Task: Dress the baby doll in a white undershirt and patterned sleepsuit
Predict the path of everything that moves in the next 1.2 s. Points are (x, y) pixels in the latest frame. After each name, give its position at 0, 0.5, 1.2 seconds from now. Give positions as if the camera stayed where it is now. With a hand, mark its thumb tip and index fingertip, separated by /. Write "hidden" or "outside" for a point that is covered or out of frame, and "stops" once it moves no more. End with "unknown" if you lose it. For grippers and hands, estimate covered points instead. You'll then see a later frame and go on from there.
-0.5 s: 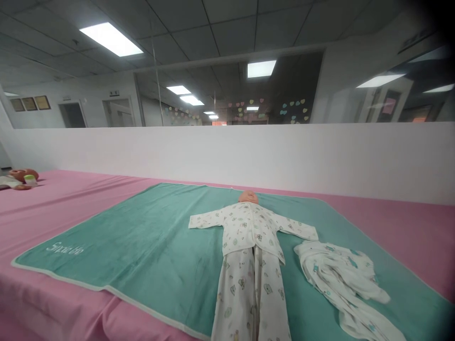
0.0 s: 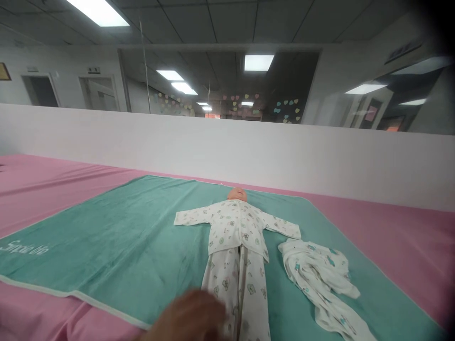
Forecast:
left hand: (215, 324)/(242, 326) (233, 203)/(240, 201) (232, 206)/(239, 209)
right hand: (231, 267)/(234, 273) (236, 200)/(240, 205) (247, 213)/(247, 220)

